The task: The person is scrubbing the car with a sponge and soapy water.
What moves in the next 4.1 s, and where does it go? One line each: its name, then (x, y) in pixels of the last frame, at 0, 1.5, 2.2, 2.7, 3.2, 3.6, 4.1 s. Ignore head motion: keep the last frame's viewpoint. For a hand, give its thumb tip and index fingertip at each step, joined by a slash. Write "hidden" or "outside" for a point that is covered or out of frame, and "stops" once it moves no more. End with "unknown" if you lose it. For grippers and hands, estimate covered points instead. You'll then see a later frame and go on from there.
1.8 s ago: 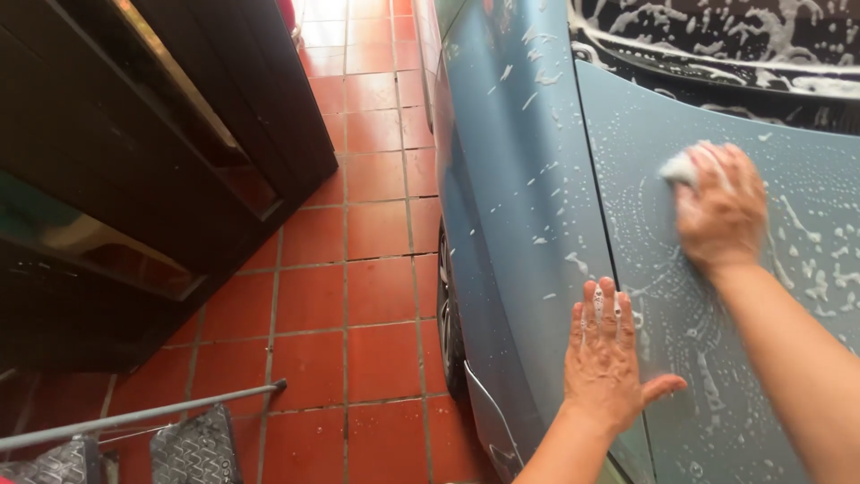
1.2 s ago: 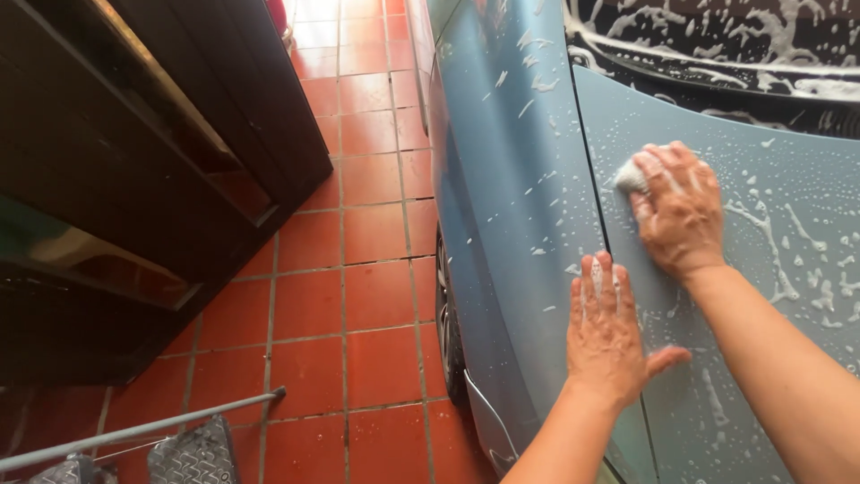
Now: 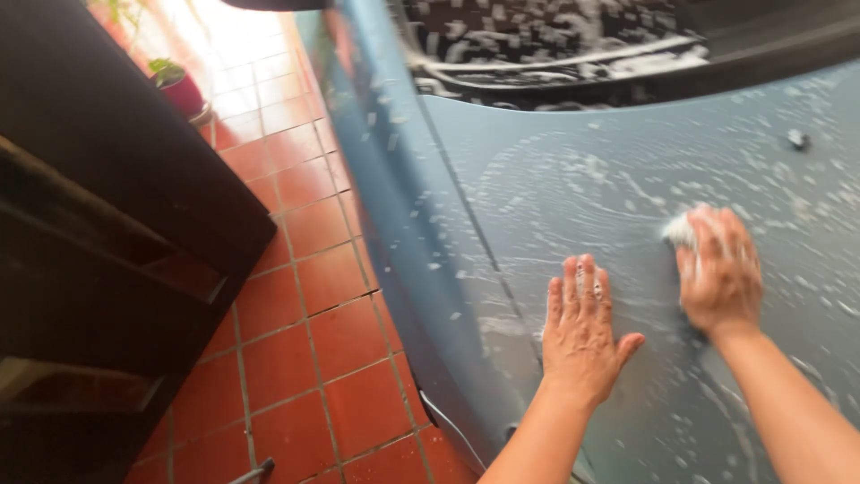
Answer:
white soapy sponge: (687, 230) outside outside outside outside outside outside
left hand: (642, 336)/(598, 268) outside outside outside outside outside outside
right hand: (675, 253)/(686, 215) outside outside outside outside outside outside

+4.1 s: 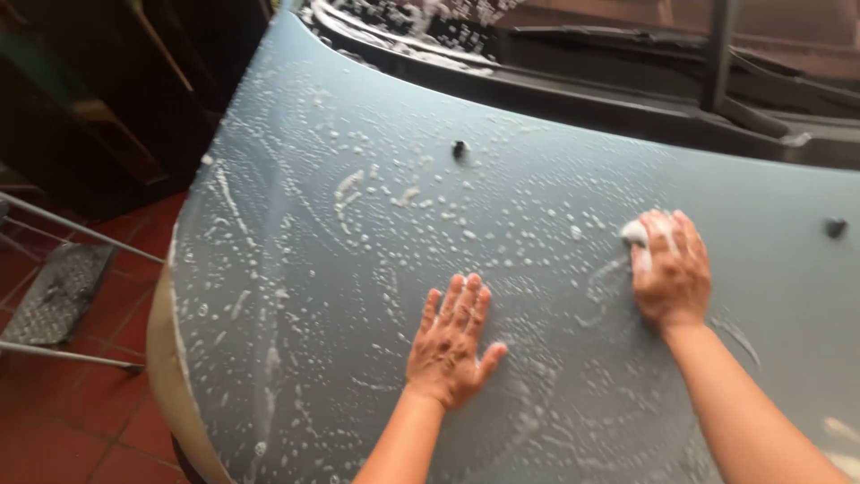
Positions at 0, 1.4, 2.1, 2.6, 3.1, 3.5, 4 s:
white soapy sponge: (641, 233) (520, 193) (706, 215) (773, 274) (736, 196) (631, 178) (685, 395)
left hand: (502, 345)/(484, 287) (445, 257)/(422, 204) (584, 331)/(562, 267) (647, 331)/(622, 269) (650, 330)/(627, 269) (654, 327)/(627, 266) (639, 352)/(626, 295)
right hand: (631, 247)/(638, 214) (521, 209)/(524, 182) (700, 230)/(716, 202) (769, 295)/(783, 262) (746, 211)/(750, 188) (632, 192)/(630, 164) (680, 411)/(687, 376)

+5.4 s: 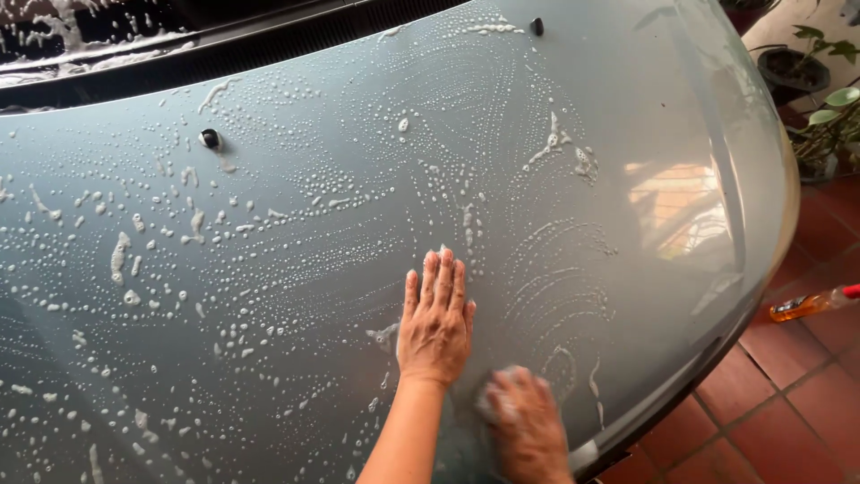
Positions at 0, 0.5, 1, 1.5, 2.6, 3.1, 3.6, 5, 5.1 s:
white soapy sponge: (500, 393) (508, 399) (566, 269) (614, 185) (648, 54) (641, 93) (614, 69) (547, 52) (525, 54)
left hand: (468, 301)/(456, 260) (467, 323)/(458, 281) (555, 294)/(531, 245) (622, 226)/(600, 181) (659, 80)/(639, 52) (623, 101)/(590, 77) (611, 94)/(581, 66) (584, 109)/(528, 86) (558, 110)/(506, 88)
right hand: (492, 408)/(490, 379) (521, 391)/(519, 357) (567, 292)/(574, 255) (613, 207)/(620, 167) (648, 72)/(645, 40) (647, 100)/(637, 76) (621, 77)/(606, 52) (554, 58)/(546, 37) (537, 58)/(526, 40)

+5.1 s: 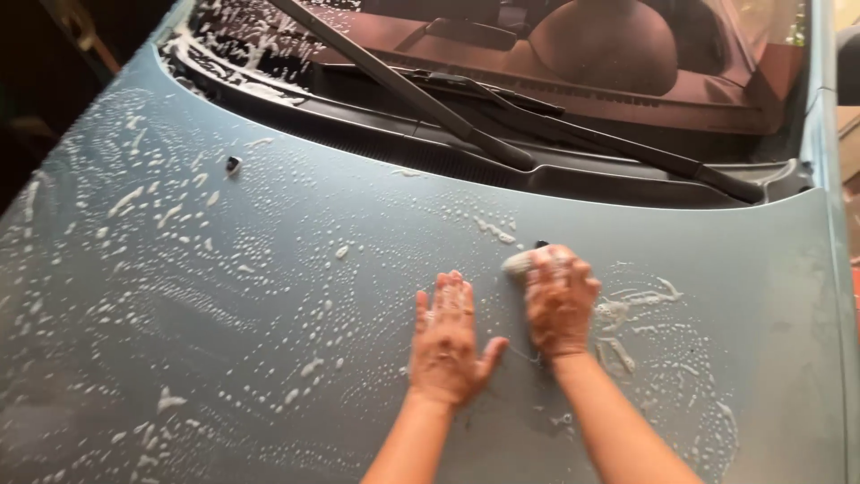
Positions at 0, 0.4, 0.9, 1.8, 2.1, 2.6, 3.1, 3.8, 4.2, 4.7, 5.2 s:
white soapy sponge: (528, 263) (644, 247) (543, 197) (472, 339) (451, 324) (403, 409) (218, 413) (27, 324) outside outside outside
left hand: (503, 339)/(459, 281) (499, 338)/(469, 272) (503, 288)/(475, 234) (444, 373)/(406, 322) (442, 424)/(401, 370) outside/(370, 444) outside/(174, 443) outside outside outside outside
right hand: (536, 275)/(538, 252) (630, 251)/(647, 235) (535, 215)/(534, 186) (474, 342)/(464, 324) (453, 344)/(449, 327) (410, 427)/(405, 398) (226, 426)/(209, 390) (33, 340)/(11, 311) outside outside outside

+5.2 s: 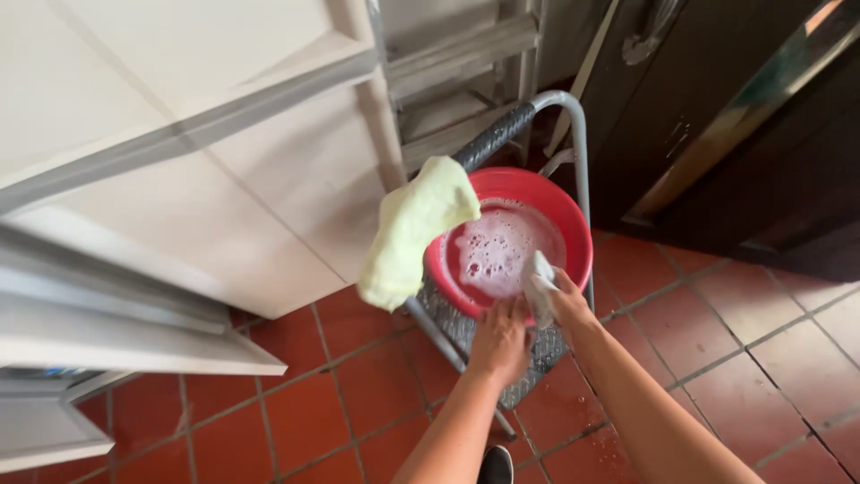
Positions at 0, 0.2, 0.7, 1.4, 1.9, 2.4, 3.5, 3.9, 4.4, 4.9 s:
white soapy sponge: (539, 286) (533, 253) (498, 281) (736, 316) hidden outside outside outside outside outside
left hand: (530, 332)/(522, 298) (510, 302)/(499, 279) (498, 294)/(482, 286) (720, 287)/(726, 303) outside outside outside outside outside outside
right hand: (536, 275)/(540, 265) (523, 266)/(542, 237) (507, 288)/(518, 266) (778, 328)/(739, 293) unknown

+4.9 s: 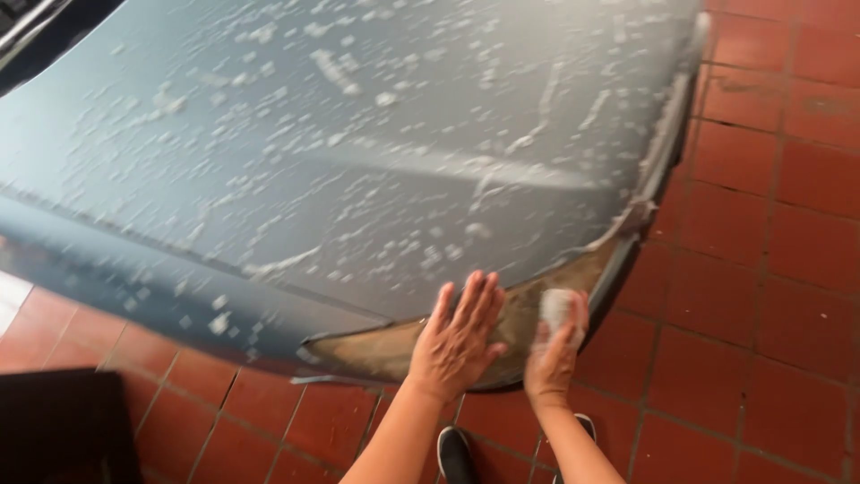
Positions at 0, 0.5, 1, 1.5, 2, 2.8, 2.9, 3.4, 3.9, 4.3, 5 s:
white soapy sponge: (558, 312) (625, 207) (646, 161) (664, 110) (661, 154) (685, 55) (683, 41) (682, 13) outside (698, 2) outside
left hand: (503, 347)/(499, 286) (564, 315)/(565, 260) (611, 254)/(615, 200) (641, 202)/(645, 150) (643, 171)/(653, 130) (659, 120)/(670, 77) (660, 111)/(675, 66) (678, 66)/(685, 25) (689, 34)/outside outside outside
right hand: (546, 312)/(575, 284) (613, 216)/(636, 196) (633, 181)/(639, 155) (653, 129)/(666, 109) (657, 155)/(663, 148) (673, 69)/(679, 41) (676, 55)/(682, 27) (692, 8)/outside outside (685, 7)/outside outside

